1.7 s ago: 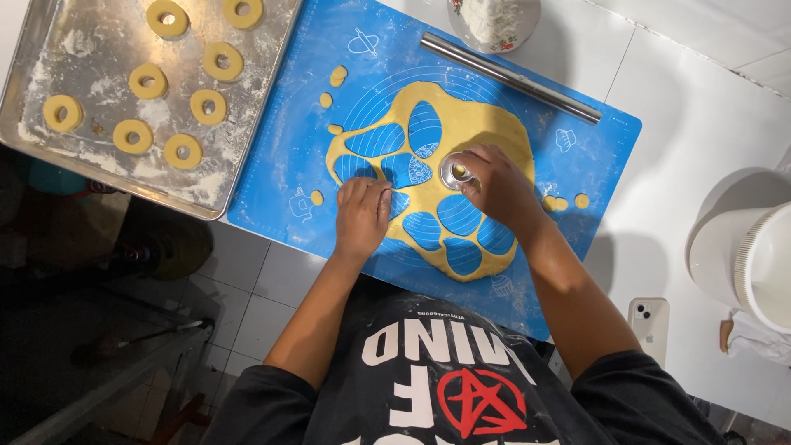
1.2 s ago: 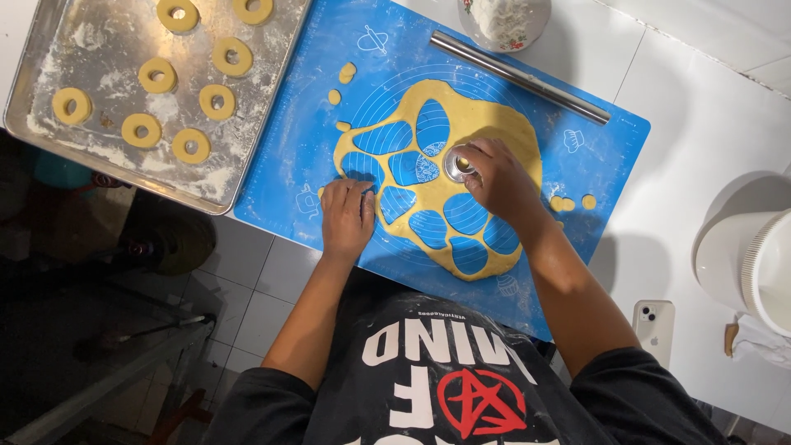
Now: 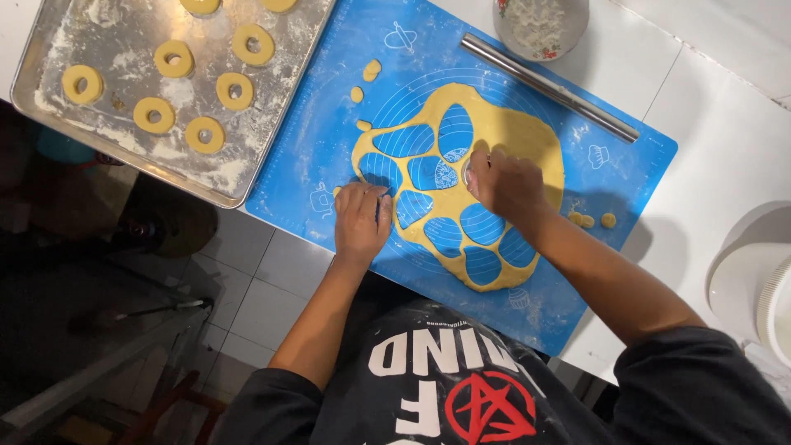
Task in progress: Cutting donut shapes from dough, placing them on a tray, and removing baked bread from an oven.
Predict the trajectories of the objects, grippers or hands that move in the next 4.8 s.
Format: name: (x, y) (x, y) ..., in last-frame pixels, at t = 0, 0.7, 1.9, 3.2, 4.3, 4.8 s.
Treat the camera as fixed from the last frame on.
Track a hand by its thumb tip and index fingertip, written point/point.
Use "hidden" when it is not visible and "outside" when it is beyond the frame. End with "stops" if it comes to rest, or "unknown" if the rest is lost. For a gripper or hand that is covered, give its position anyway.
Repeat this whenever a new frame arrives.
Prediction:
round metal donut cutter: (476, 174) (475, 175) (472, 172) (481, 172) (605, 178) (605, 178)
small round dough piece: hidden hidden hidden hidden (482, 171) (570, 217)
left hand: (387, 197)/(385, 192) (468, 198)/(458, 156) (454, 209)/(441, 163) (406, 211)/(392, 181) (400, 210)/(392, 188) (474, 162)/(472, 155)
right hand: (473, 171)/(483, 157) (472, 169)/(486, 163) (473, 171)/(483, 165) (482, 165)/(498, 158) (485, 174)/(492, 173) (594, 233)/(591, 220)

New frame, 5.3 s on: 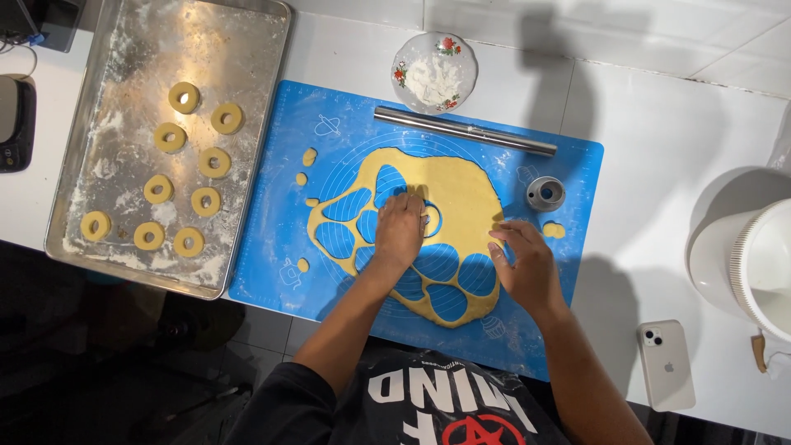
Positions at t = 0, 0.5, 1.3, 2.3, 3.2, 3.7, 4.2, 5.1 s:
round metal donut cutter: (545, 194) (545, 194) (545, 194) (545, 194) (545, 194) (545, 194) (545, 194) (497, 208)
raw dough ring: (429, 220) (442, 231) (372, 250) (231, 74) (238, 76) stops
left hand: (423, 217)/(418, 210) (433, 235)/(441, 221) (214, 262)/(203, 231) outside outside outside (58, 211)/(50, 200) (336, 278)/(341, 270)
right hand: (490, 244)/(491, 234) (453, 243)/(419, 221) (381, 232)/(362, 228) (222, 49)/(240, 60) (234, 49)/(251, 61) unknown

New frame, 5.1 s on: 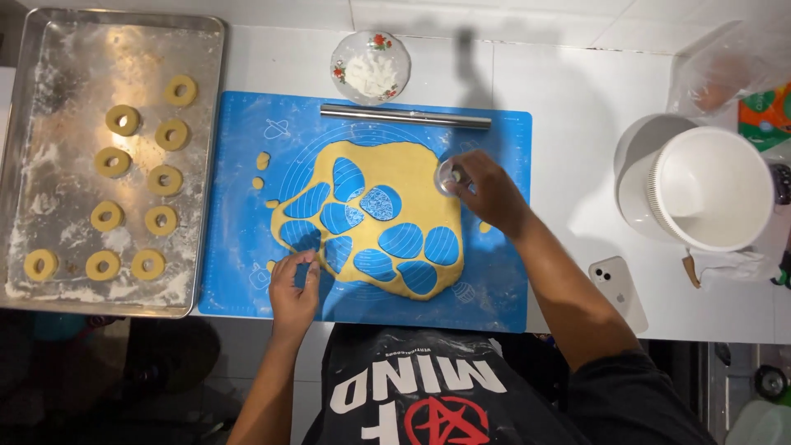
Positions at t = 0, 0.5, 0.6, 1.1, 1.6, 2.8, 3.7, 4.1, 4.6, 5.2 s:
round metal donut cutter: (452, 177) (423, 205) (423, 203) (421, 204) hidden hidden (427, 195) (487, 138) stops
left hand: (311, 264)/(315, 256) (298, 275)/(301, 266) (294, 276)/(298, 268) (296, 275)/(299, 268) (372, 245)/(374, 231) (444, 273)/(435, 239) (442, 272)/(437, 242) (384, 253)/(382, 238) (344, 256)/(345, 243) (389, 226)/(393, 215)
right hand: (448, 183)/(451, 162) (423, 214)/(414, 198) (423, 213)/(413, 198) (411, 191)/(420, 173) (416, 200)/(422, 191) (412, 200)/(416, 188) (417, 192)/(433, 186) (463, 169)/(474, 167) (431, 195)/(434, 197) (426, 204)/(429, 189)

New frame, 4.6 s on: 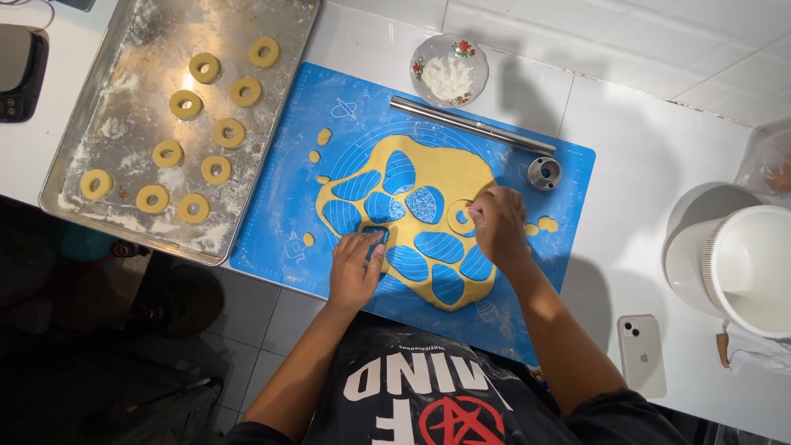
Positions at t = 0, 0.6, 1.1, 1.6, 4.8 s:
left hand: (380, 247)/(383, 234) (431, 229)/(436, 219) (420, 225)/(426, 216) (427, 230)/(435, 222) outside
right hand: (475, 209)/(477, 212) (468, 217)/(474, 203) (462, 221)/(469, 212) (471, 219)/(472, 215) unknown

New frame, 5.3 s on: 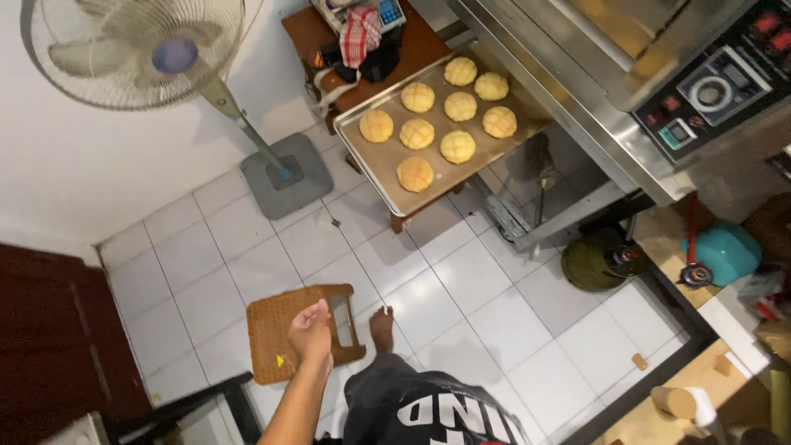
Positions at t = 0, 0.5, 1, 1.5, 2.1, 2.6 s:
steel oven door with black handle: (612, 31) (612, 31) (612, 31) outside (516, 16) (518, 28)
red and white checkered cloth: (360, 35) (360, 35) (360, 35) (360, 35) (367, 27) outside
left hand: (322, 300)/(320, 305) (246, 258)/(255, 234) (345, 114)/(350, 105) (312, 113)/(317, 118) (361, 40)/(363, 32) outside

